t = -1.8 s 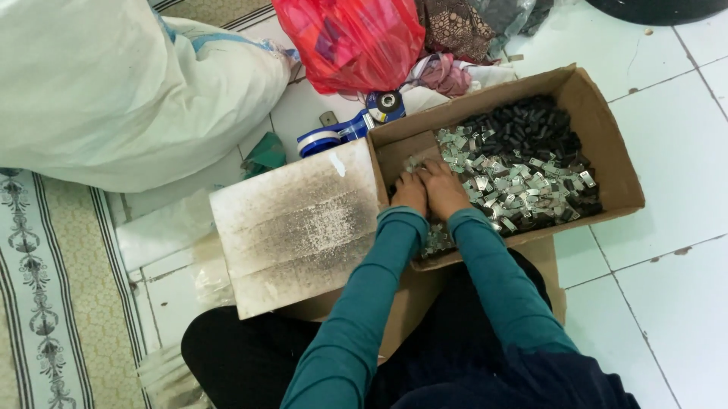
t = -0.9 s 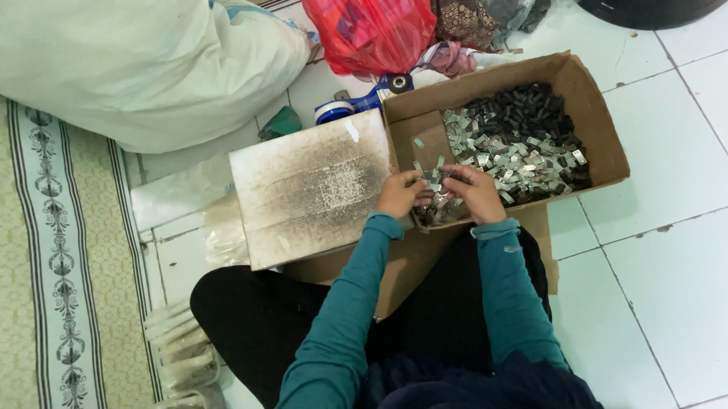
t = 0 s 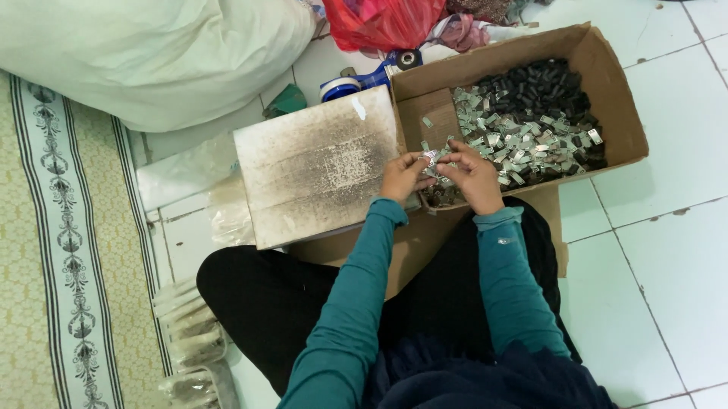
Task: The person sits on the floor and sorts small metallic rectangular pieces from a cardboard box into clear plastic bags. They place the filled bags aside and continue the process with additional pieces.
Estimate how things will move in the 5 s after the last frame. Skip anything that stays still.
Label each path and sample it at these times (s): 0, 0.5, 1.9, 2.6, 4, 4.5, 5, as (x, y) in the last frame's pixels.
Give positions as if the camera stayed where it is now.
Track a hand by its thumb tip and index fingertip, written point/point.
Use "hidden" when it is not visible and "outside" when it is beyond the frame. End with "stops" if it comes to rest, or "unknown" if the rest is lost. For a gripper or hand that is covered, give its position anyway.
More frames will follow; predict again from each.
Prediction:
handful of small metal pieces: (433, 164) (433, 163) (346, 169) (318, 170) stops
left hand: (431, 158)/(431, 157) (427, 156)/(430, 155) (343, 174)/(338, 164) (377, 151)/(384, 136) (443, 184)/(440, 191) (438, 186)/(439, 188) (435, 188)/(432, 177)
right hand: (439, 168)/(440, 159) (439, 167)/(440, 160) (352, 166)/(344, 158) (428, 138)/(425, 129) (423, 159)/(424, 153) (500, 113)/(519, 96) (451, 186)/(453, 187)

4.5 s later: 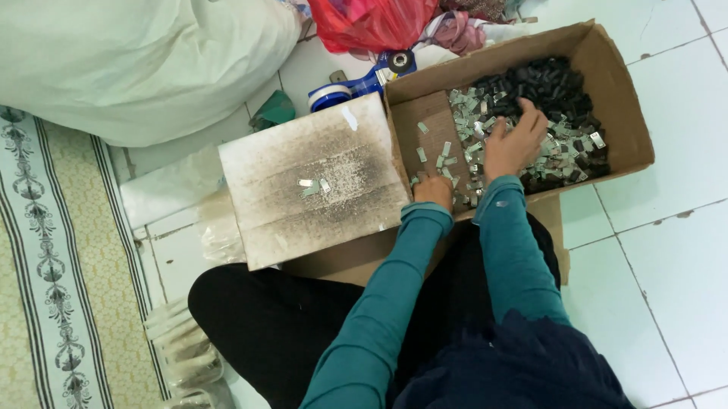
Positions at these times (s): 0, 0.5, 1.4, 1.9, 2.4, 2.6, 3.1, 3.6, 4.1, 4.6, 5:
handful of small metal pieces: hidden hidden (442, 156) (442, 160) (438, 150) (437, 149) (438, 148) (327, 181) hidden hidden hidden
left hand: (438, 193)/(439, 195) (434, 193)/(431, 182) (430, 155)/(431, 139) (437, 157)/(436, 139) (429, 148)/(425, 132) (427, 146)/(424, 130) (427, 145)/(423, 130) (320, 189)/(317, 174) (311, 179)/(316, 164) (432, 174)/(433, 165) (429, 186)/(427, 179)
right hand: (503, 117)/(523, 100) (451, 192)/(453, 192) (456, 154)/(451, 147) (446, 158)/(447, 145) (444, 182)/(444, 181) (441, 180)/(442, 177) (453, 155)/(451, 153) (335, 181)/(335, 173) (332, 182)/(331, 173) (454, 173)/(452, 165) (447, 190)/(448, 189)

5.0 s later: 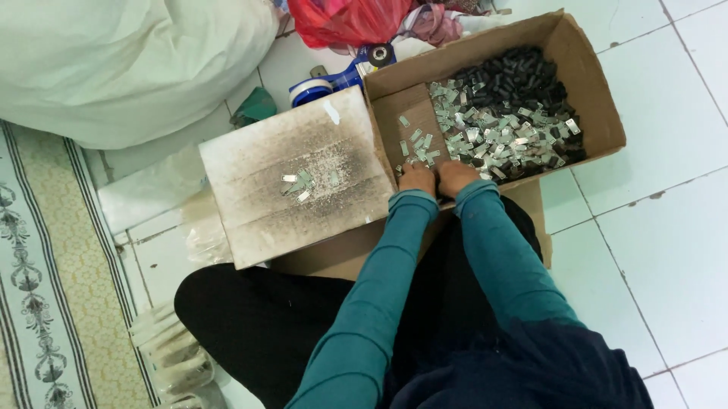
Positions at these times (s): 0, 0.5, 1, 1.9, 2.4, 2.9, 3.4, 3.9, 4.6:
handful of small metal pieces: hidden (440, 157) (435, 147) (436, 153) (440, 144) (439, 144) (422, 148) (313, 178) hidden
left hand: (422, 182)/(420, 175) (427, 151)/(427, 143) (426, 146)/(428, 135) (427, 157)/(429, 143) (434, 145)/(434, 140) (433, 145)/(434, 141) (414, 149)/(415, 143) (295, 191)/(297, 168) (421, 183)/(422, 182)
right hand: (442, 185)/(442, 184) (445, 154)/(441, 147) (447, 150)/(442, 136) (446, 140)/(446, 138) (449, 137)/(446, 139) (449, 137)/(446, 142) (426, 143)/(422, 147) (332, 170)/(328, 166) (440, 181)/(437, 173)

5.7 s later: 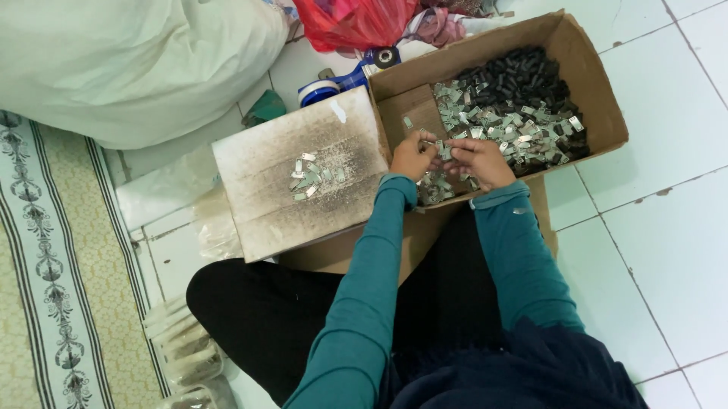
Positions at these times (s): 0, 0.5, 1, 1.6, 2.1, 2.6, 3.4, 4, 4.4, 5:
handful of small metal pieces: (442, 151) (442, 154) (451, 153) (448, 149) (347, 174) hidden hidden hidden hidden hidden
left hand: (438, 148)/(436, 141) (435, 153)/(441, 142) (429, 175)/(432, 165) (441, 151)/(439, 149) (341, 179)/(336, 172) (341, 171)/(341, 160) (430, 178)/(432, 182) (428, 164)/(423, 161) (432, 156)/(430, 152) (422, 150)/(419, 146)
right hand: (451, 151)/(447, 142) (446, 155)/(443, 146) (450, 151)/(451, 146) (453, 146)/(454, 140) (354, 167)/(352, 160) (398, 151)/(389, 141) (433, 174)/(432, 167) (442, 162)/(439, 164) (444, 147)/(441, 141) (443, 149)/(440, 140)

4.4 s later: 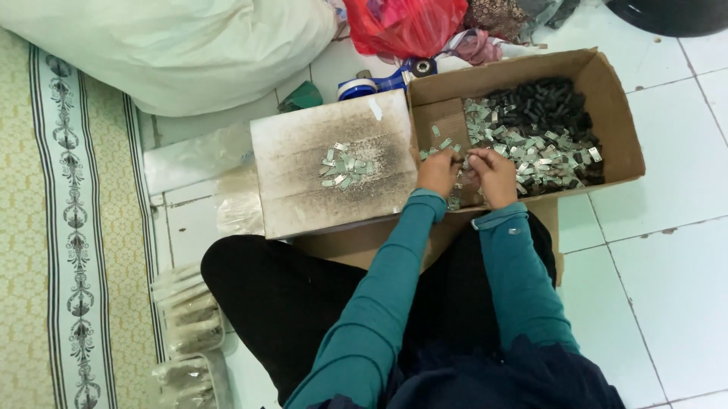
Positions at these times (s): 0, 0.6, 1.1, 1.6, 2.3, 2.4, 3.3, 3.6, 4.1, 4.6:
handful of small metal pieces: (463, 164) (460, 161) (452, 162) (343, 159) hidden hidden hidden hidden hidden hidden
clear plastic bag: hidden hidden hidden hidden hidden hidden (226, 203) (234, 198) (244, 196) (264, 218)
clear plastic bag: hidden hidden hidden hidden hidden hidden hidden hidden (219, 176) (199, 194)
left hand: (457, 164)/(456, 160) (451, 155)/(448, 152) (453, 156)/(447, 153) (326, 169)/(327, 157) (233, 202)/(225, 195) (241, 201)/(222, 197) (206, 190)/(210, 192) (206, 186)/(205, 187) (158, 149)/(155, 157) (142, 161)/(151, 173)
right hand: (472, 156)/(470, 150) (473, 157)/(470, 148) (457, 156)/(455, 150) (364, 152)/(361, 147) (238, 203)/(233, 202) (237, 208)/(237, 208) (238, 207)/(238, 197) (227, 207)/(239, 173) (272, 184)/(266, 179) (274, 203)/(272, 201)

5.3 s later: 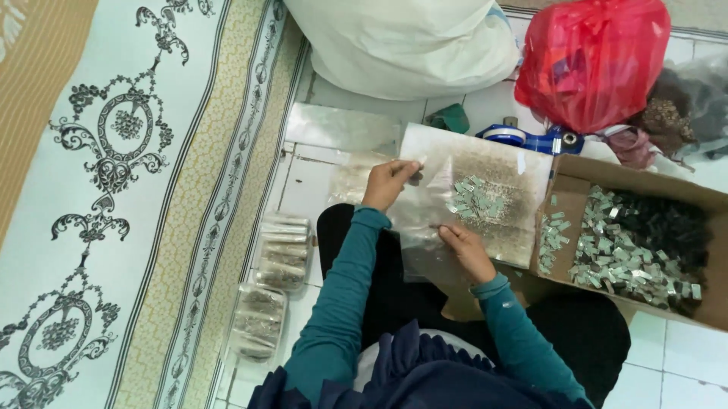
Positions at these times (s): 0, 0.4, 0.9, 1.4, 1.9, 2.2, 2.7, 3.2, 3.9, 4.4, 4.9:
clear plastic bag: (428, 222) (453, 235) (448, 264) (470, 239) (470, 236) (468, 238) (438, 223) (489, 217) (469, 204) (475, 218) (462, 206)
left hand: (422, 164)/(420, 165) (460, 200)/(455, 197) (450, 244)/(448, 241) (445, 213)/(454, 224) (446, 211)/(463, 212) (454, 209)/(468, 207) (410, 200)/(433, 189) (468, 201)/(488, 191) (434, 197)/(459, 176) (463, 208)/(478, 193) (439, 185)/(464, 161)
right hand: (437, 228)/(429, 224) (464, 209)/(476, 195) (456, 253)/(455, 254) (511, 208)/(507, 201) (499, 207)/(505, 200) (478, 209)/(482, 201) (447, 206)/(446, 196) (517, 199)/(513, 194) (470, 186)/(475, 178) (510, 187)/(511, 182) (464, 226)/(469, 214)

